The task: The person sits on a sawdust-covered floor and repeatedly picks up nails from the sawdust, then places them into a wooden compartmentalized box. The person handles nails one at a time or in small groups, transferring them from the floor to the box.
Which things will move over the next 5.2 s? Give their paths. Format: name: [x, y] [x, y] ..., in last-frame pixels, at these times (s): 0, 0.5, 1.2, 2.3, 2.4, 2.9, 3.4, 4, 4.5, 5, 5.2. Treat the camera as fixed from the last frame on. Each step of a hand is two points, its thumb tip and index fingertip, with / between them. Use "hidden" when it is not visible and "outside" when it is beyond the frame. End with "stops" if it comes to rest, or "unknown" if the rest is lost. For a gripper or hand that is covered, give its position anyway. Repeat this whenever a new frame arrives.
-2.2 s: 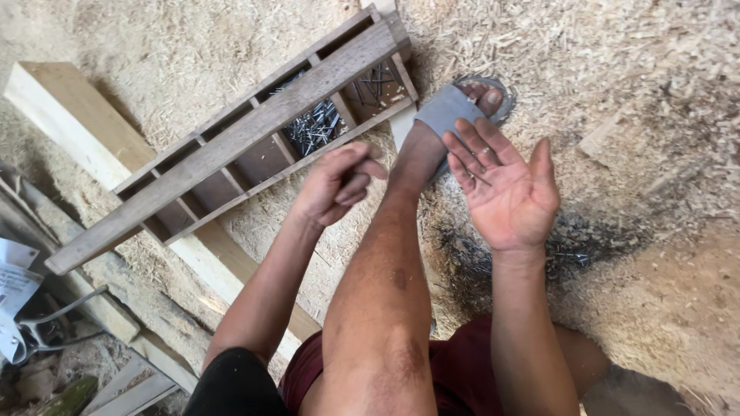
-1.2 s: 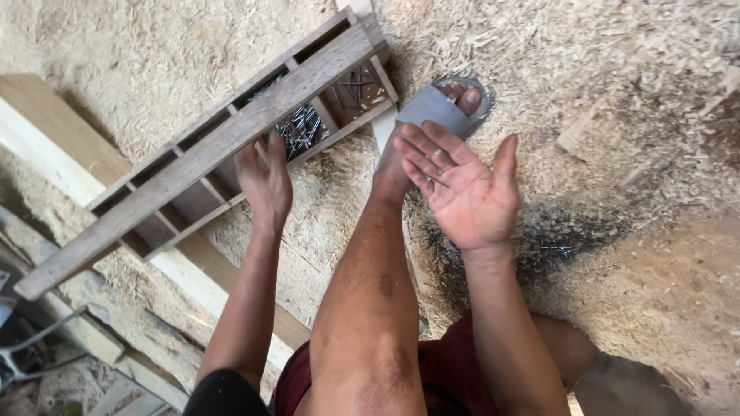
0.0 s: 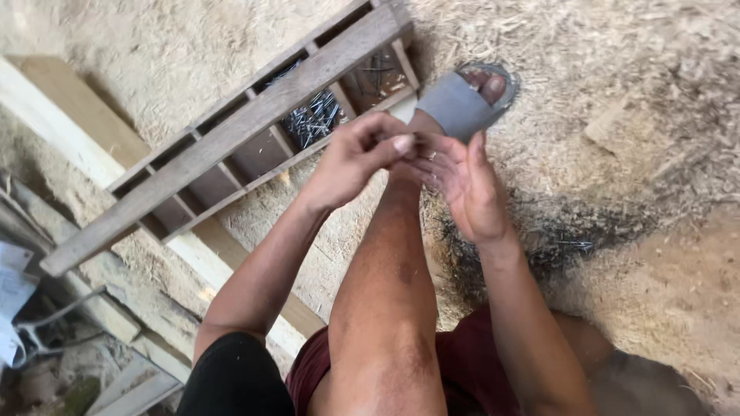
left hand: [410, 148]/[414, 144] [373, 145]/[391, 142] [224, 142]/[214, 140] outside outside outside outside outside outside outside outside
right hand: [487, 140]/[418, 138] [483, 147]/[453, 140] [471, 167]/[461, 147] outside outside outside outside outside [678, 6]/outside outside outside

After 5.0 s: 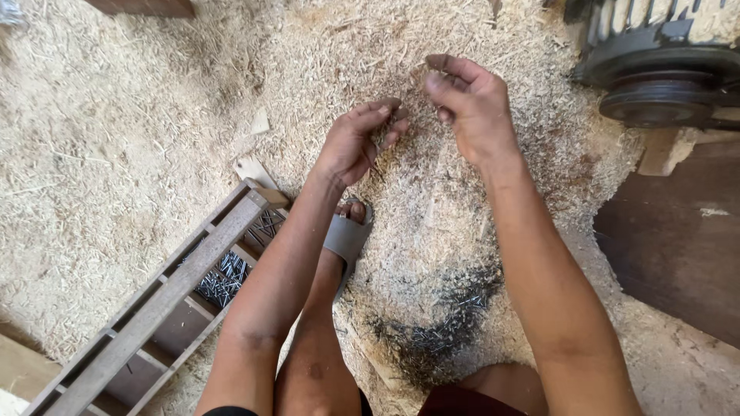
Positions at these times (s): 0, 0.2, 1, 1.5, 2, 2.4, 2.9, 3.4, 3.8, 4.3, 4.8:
small bunch of rusty nails: hidden [449, 99] hidden hidden [441, 171] [441, 193] [401, 200] [405, 205] [350, 235] [297, 263] [290, 269]
left hand: [378, 106]/[395, 101] [368, 89]/[368, 92] [352, 181]/[352, 177] [372, 120]/[369, 117] [373, 152]/[378, 138] [392, 168]/[408, 174] [392, 172]/[439, 177] [399, 169]/[440, 168] [388, 173]/[429, 169] [265, 249]/[300, 234] [230, 254]/[291, 232]
right hand: [427, 80]/[431, 65] [451, 78]/[443, 76] [386, 144]/[391, 141] [408, 144]/[408, 132] [476, 147]/[434, 148] [477, 163]/[425, 155] [445, 215]/[446, 199] [415, 202]/[421, 195] [398, 199]/[402, 188] [291, 227]/[290, 218] [312, 238]/[297, 240]

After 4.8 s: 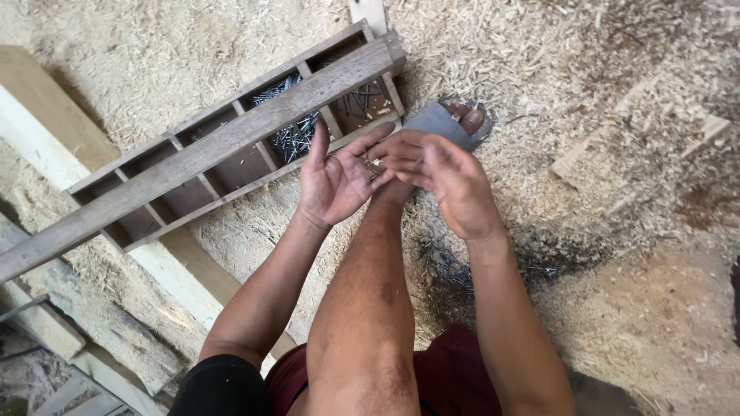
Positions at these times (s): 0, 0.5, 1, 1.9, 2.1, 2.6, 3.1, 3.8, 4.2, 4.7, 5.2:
small bunch of rusty nails: [375, 169] [389, 171] hidden hidden hidden hidden hidden hidden hidden hidden hidden
pale wood scrap: [703, 135] [703, 135] [703, 135] [703, 135] [703, 135] [703, 135] [703, 135] [703, 135] [703, 135] [731, 149] outside
left hand: [314, 124]/[390, 126] [356, 135]/[408, 134] [463, 117]/[492, 108] [371, 131]/[373, 126] [237, 128]/[237, 126] [432, 165]/[436, 149] [290, 139]/[287, 126] [354, 133]/[351, 119] [586, 179]/[598, 159] outside outside
right hand: [428, 146]/[400, 139] [397, 178]/[403, 168] [455, 147]/[461, 144] [465, 173]/[462, 172] [478, 183]/[466, 193] [488, 154]/[483, 139] [480, 145]/[474, 132] [685, 316]/[688, 306] [672, 241]/[706, 238] [717, 162]/outside outside

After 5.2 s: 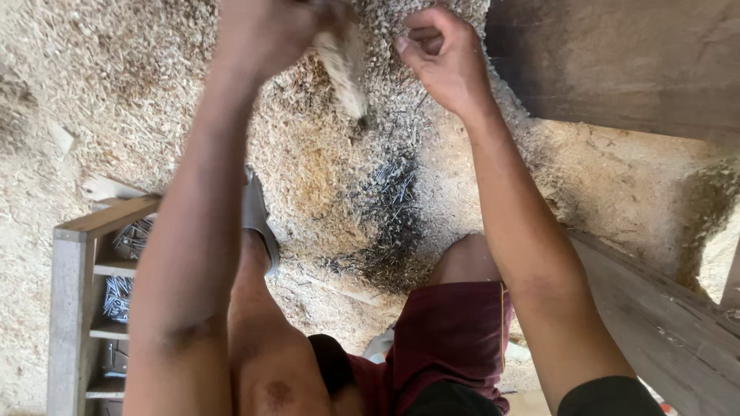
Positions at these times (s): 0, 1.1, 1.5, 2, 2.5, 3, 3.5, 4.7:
thin rusty nail: hidden outside [70, 142] [154, 162] [226, 178] [227, 180] [233, 173] hidden
left hand: [332, 4]/[325, 3] outside [157, 165]/[157, 161] [225, 165]/[221, 163] [222, 190]/[234, 181] [207, 181]/[217, 165] [212, 176]/[228, 160] [125, 394]/[127, 396]
right hand: [399, 44]/[404, 29] [149, 26]/[173, 29] [260, 101]/[269, 99] [224, 60]/[217, 45] [225, 156]/[216, 147] [236, 162]/[235, 158] [225, 169]/[219, 157] [174, 262]/[169, 254]

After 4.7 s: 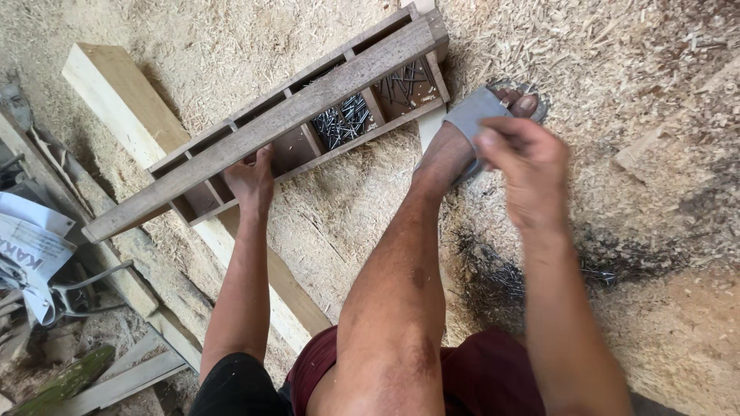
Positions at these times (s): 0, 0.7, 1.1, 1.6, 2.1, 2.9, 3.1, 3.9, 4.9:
left hand: [265, 144]/[258, 143] [468, 143]/[460, 138] [641, 173]/[649, 163] outside outside outside outside outside outside
right hand: [479, 136]/[478, 124] outside outside outside outside outside outside outside outside

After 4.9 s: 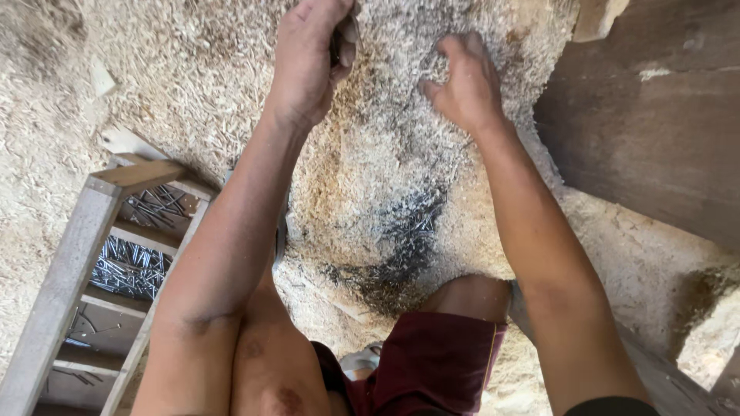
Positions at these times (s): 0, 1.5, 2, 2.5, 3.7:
long rusty nail: hidden hidden [378, 63] [428, 81] [266, 187]
left hand: outside/[345, 25] [378, 38]/[399, 46] [407, 66]/[402, 93] [420, 83]/[428, 86] [245, 223]/[255, 206]
right hand: [426, 87]/[440, 50] [457, 71]/[432, 60] [464, 69]/[463, 38] [466, 63]/[457, 11] [338, 112]/[341, 111]

